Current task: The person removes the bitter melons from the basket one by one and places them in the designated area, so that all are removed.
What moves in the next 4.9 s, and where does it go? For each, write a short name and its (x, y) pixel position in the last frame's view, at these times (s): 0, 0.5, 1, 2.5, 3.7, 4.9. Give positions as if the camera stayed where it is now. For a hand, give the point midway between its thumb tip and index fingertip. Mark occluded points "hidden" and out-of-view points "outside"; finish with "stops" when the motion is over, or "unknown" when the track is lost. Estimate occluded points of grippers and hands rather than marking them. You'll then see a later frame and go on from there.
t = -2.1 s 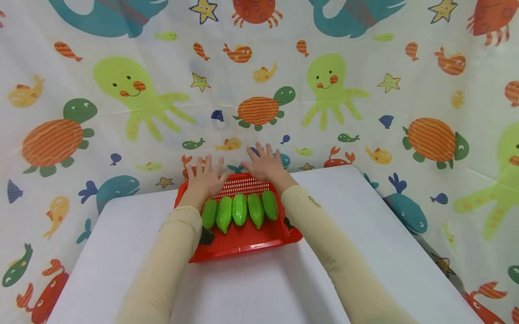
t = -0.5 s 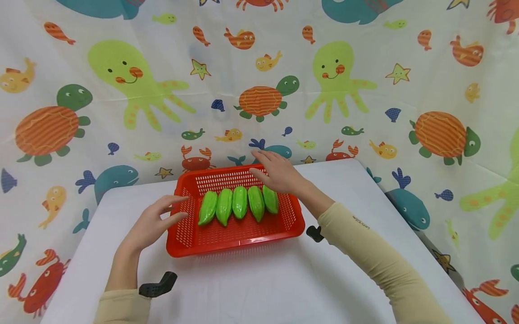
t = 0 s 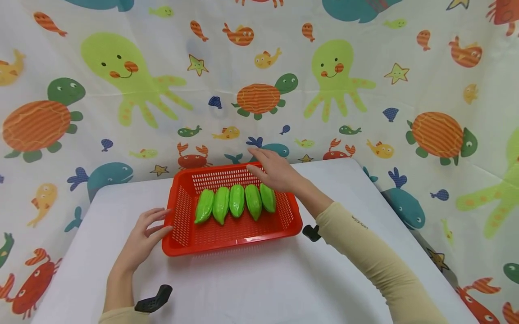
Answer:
right hand: (242, 159) (210, 160) (193, 166) (191, 183) (194, 197) (185, 205)

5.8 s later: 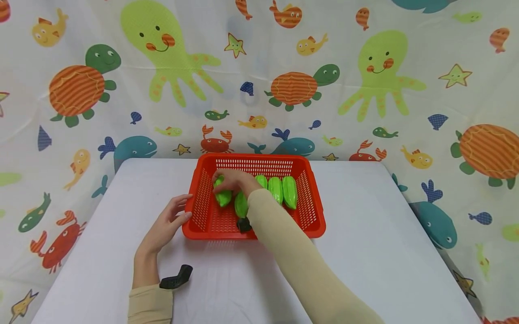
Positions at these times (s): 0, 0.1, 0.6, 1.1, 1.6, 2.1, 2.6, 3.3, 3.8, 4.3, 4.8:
green toy bitter melon: (222, 192) (222, 191) (222, 177) (233, 164) (262, 157) (294, 150) (319, 155) (336, 173) (333, 184) (330, 185) (328, 184)
right hand: (208, 188) (208, 187) (209, 172) (220, 158) (250, 148) (286, 142) (314, 146) (332, 166) (328, 178) stops

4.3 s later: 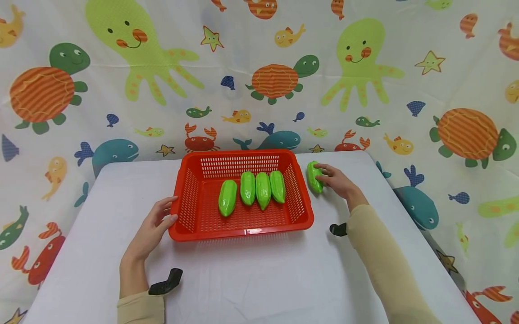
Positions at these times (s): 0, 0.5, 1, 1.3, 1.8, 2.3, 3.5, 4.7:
right hand: (311, 172) (310, 170) (311, 169) (313, 167) (319, 152) (315, 132) (274, 119) (237, 139)

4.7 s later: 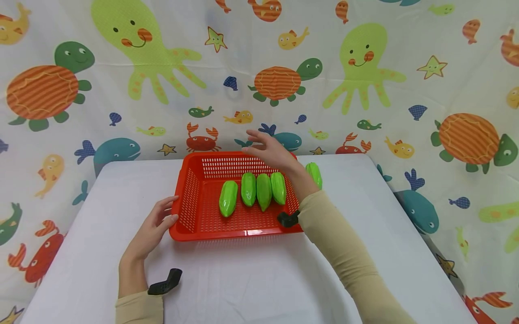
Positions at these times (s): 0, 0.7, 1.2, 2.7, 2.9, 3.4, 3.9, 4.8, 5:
right hand: (239, 140) (229, 151) (224, 155) (221, 185) (219, 187) (215, 194) (212, 195) stops

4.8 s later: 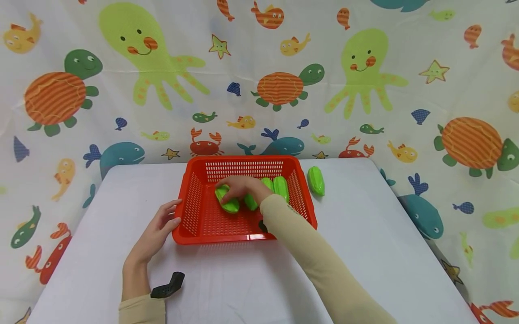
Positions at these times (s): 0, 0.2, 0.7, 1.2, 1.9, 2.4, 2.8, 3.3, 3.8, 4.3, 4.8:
green toy bitter melon: (227, 199) (229, 199) (228, 197) (229, 189) (242, 171) (265, 160) (278, 156) (297, 155) (317, 163) (327, 168) (333, 176)
right hand: (213, 196) (213, 196) (213, 195) (213, 186) (227, 165) (253, 151) (268, 146) (289, 147) (310, 153) (321, 162) (325, 169)

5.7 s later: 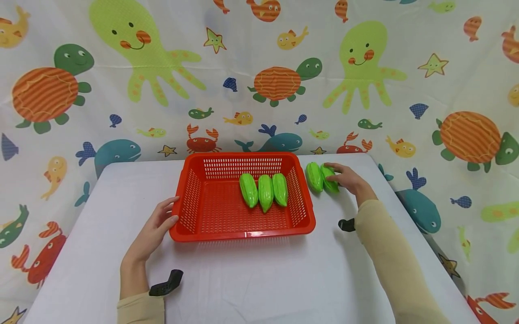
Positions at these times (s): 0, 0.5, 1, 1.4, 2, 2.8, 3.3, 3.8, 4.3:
right hand: (322, 172) (322, 170) (329, 160) (324, 144) (304, 132) (279, 136) (264, 140) (255, 144) (250, 150)

